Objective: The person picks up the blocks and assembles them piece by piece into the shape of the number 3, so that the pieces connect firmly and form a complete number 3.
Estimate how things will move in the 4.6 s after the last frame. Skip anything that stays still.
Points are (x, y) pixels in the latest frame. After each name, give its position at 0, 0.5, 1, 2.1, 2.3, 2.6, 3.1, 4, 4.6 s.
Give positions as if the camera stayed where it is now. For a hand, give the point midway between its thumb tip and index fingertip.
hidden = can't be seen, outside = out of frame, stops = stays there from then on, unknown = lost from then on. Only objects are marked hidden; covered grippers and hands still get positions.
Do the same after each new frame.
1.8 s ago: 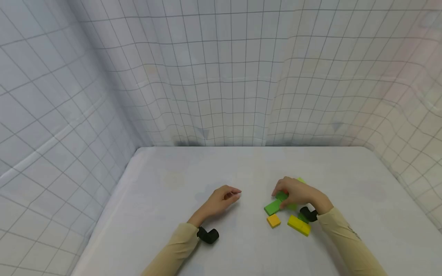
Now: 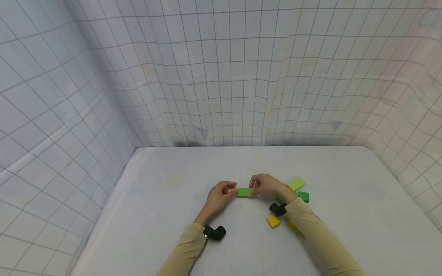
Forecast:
green rectangular block: (245, 192) (243, 193) (241, 193) (243, 196) (243, 196) (244, 197) (243, 196) (239, 190) (237, 188)
orange-yellow square block: (274, 222) (274, 222) (274, 222) (274, 222) (274, 222) (274, 222) (274, 222) (266, 215) (259, 204)
left hand: (230, 187) (231, 189) (232, 191) (233, 196) (233, 196) (233, 197) (233, 196) (229, 190) (227, 187)
right hand: (243, 192) (240, 192) (239, 193) (242, 193) (248, 193) (259, 204) (268, 218) (261, 219) (257, 208)

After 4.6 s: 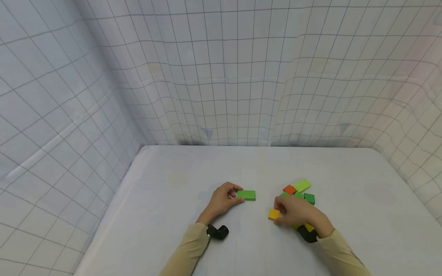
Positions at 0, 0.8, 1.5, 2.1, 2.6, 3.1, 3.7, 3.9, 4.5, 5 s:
green rectangular block: (247, 195) (251, 200) stops
orange-yellow square block: (274, 215) (275, 207) (271, 203) (266, 200) stops
left hand: (236, 194) (240, 200) (242, 203) (240, 201) stops
right hand: (269, 217) (270, 210) (266, 206) (261, 202) (259, 201) (258, 202) (257, 202) (257, 194) (276, 197) (281, 200)

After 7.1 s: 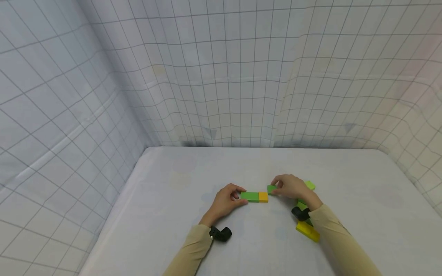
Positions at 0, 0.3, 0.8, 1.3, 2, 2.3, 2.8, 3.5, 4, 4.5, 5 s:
right hand: (264, 189) (263, 189) (265, 189) (265, 187) (260, 186) (259, 187) (260, 187) (259, 187) (271, 181) (285, 191) (284, 193)

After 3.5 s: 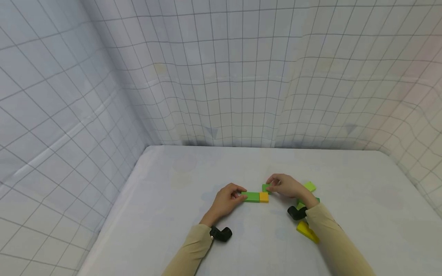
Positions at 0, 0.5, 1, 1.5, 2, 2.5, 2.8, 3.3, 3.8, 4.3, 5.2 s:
red-orange square block: hidden (292, 193) (294, 192) (294, 192) (291, 197) (286, 203) (285, 204) (282, 209) (276, 211) (272, 209) (270, 207)
right hand: (260, 187) (272, 181) (285, 192) (284, 193) (281, 197) (277, 204) (278, 203) (275, 207) (270, 209) (267, 208) (265, 206)

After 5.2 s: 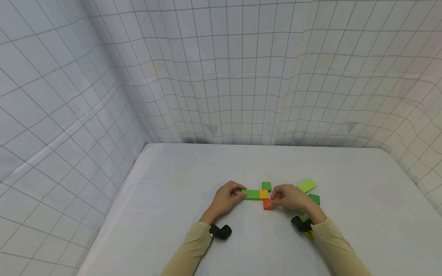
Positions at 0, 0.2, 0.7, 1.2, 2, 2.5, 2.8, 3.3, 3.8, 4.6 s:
lime square block: (301, 208) (301, 208) (301, 208) (301, 208) (301, 208) (301, 207) (300, 207) (296, 210) (287, 213) (278, 219)
right hand: (263, 203) (263, 203) (264, 203) (265, 200) (292, 194) (294, 205) (295, 207) (291, 210) (280, 213) (274, 219)

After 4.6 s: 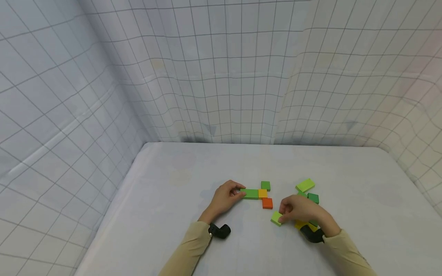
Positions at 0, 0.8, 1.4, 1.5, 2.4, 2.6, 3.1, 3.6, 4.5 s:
right hand: (273, 218) (267, 216) (266, 216) (266, 216) (273, 210) (282, 211) (299, 229) (298, 228) (298, 221)

